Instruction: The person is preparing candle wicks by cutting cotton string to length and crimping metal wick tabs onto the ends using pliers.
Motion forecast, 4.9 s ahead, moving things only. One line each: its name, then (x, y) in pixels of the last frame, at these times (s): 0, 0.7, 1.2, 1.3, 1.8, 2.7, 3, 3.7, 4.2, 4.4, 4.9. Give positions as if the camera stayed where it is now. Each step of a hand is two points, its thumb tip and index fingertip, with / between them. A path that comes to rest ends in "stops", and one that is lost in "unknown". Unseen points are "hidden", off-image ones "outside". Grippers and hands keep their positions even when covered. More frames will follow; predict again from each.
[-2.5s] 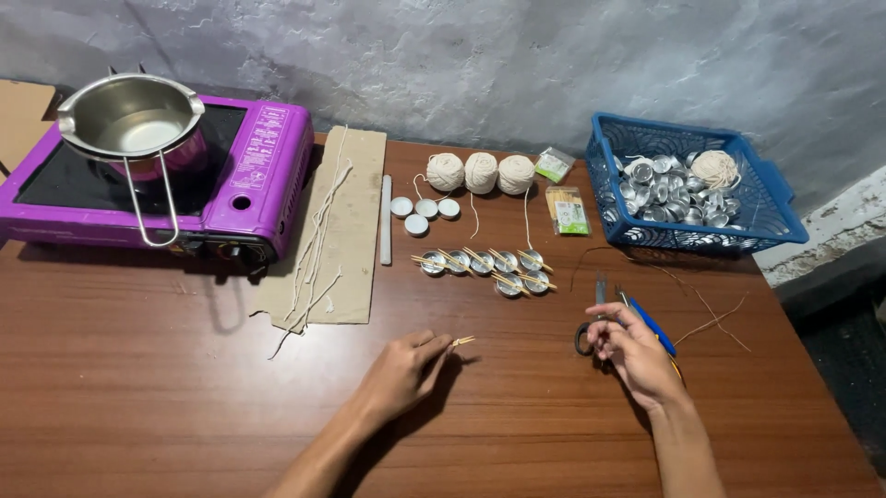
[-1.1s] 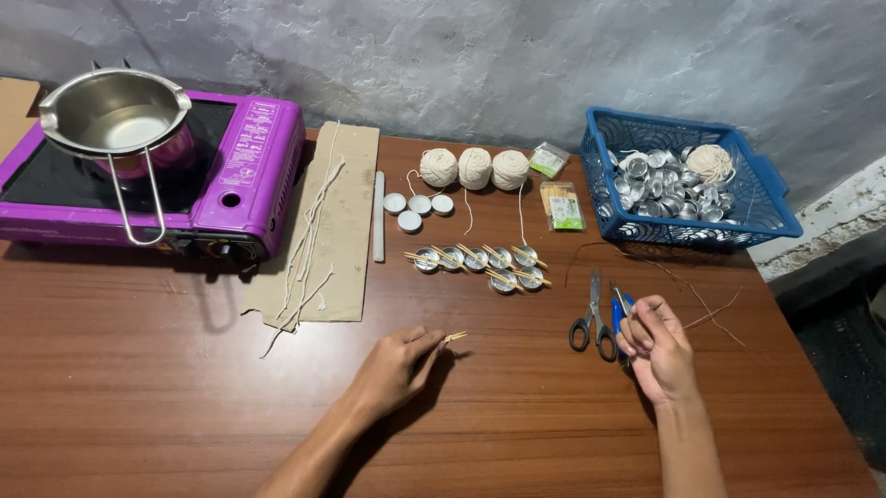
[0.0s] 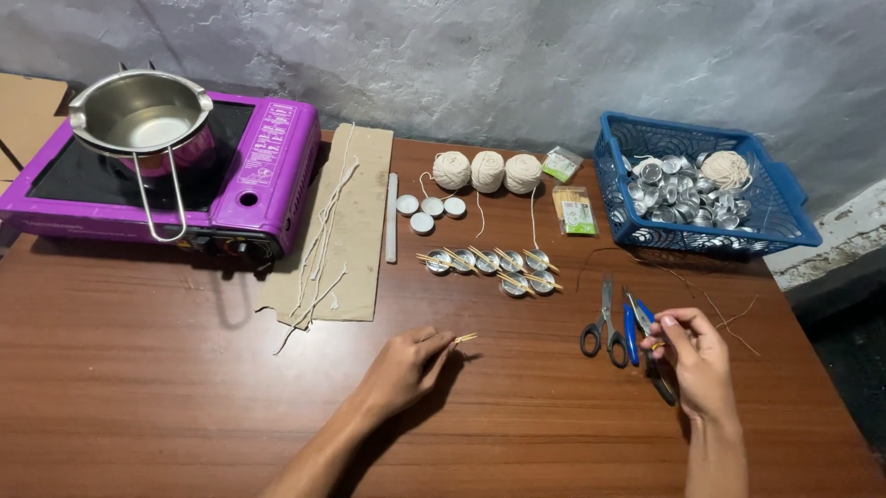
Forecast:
pair of wooden toothpicks with wick: (461, 339) (475, 354) (475, 353) (477, 354) (484, 359) (486, 365) (487, 368) stops
thin copper wire strand: hidden (549, 385) (528, 382) (529, 398) (498, 399) (479, 415) (483, 423) (485, 426) (482, 428) (489, 436) (502, 426)
left hand: (453, 351)/(455, 349) (469, 360)/(469, 366) (470, 360)/(471, 367) (472, 362)/(477, 366) (480, 374)/(475, 372) (484, 379)/(479, 374) (482, 379)/(483, 372) (485, 379)/(478, 380) (485, 378)/(478, 383) stops
right hand: (664, 322)/(657, 320) (552, 332)/(552, 336) (550, 346)/(544, 353) (538, 349)/(534, 357) (510, 363)/(508, 345) (494, 375)/(486, 358) (495, 377)/(485, 362) (492, 376)/(488, 376) (491, 374)/(491, 384) (495, 378)/(487, 379) (497, 381)/(489, 377)

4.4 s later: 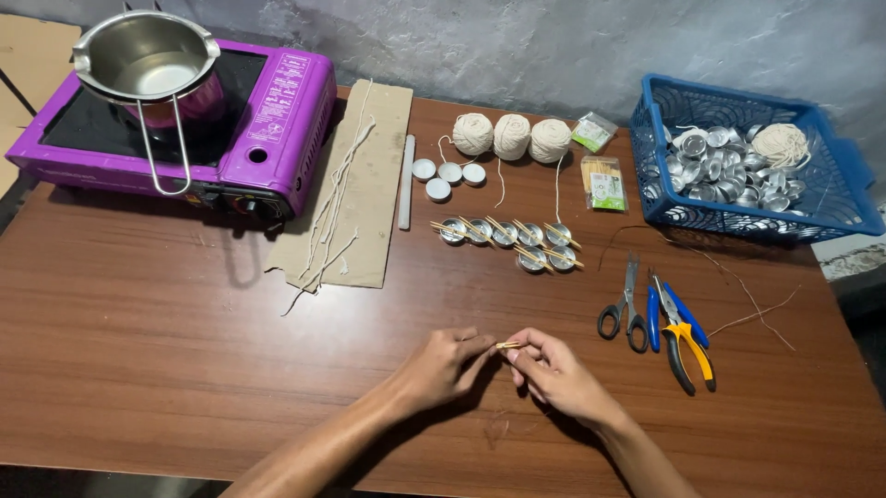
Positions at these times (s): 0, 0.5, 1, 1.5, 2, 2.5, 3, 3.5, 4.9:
thin copper wire strand: (498, 412) (512, 404) (520, 413) (519, 413) (513, 406) (511, 403) (513, 401) (509, 400) (534, 419)

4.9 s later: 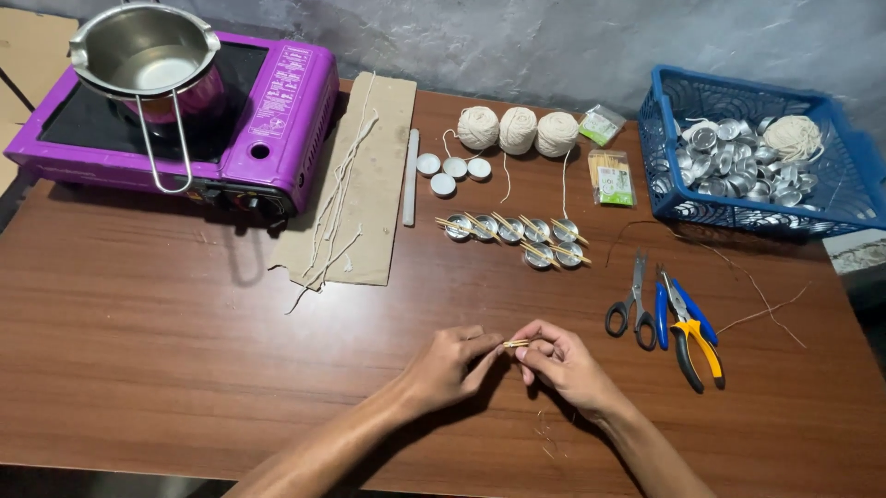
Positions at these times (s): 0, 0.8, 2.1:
thin copper wire strand: (543, 421) (533, 414) (523, 415)

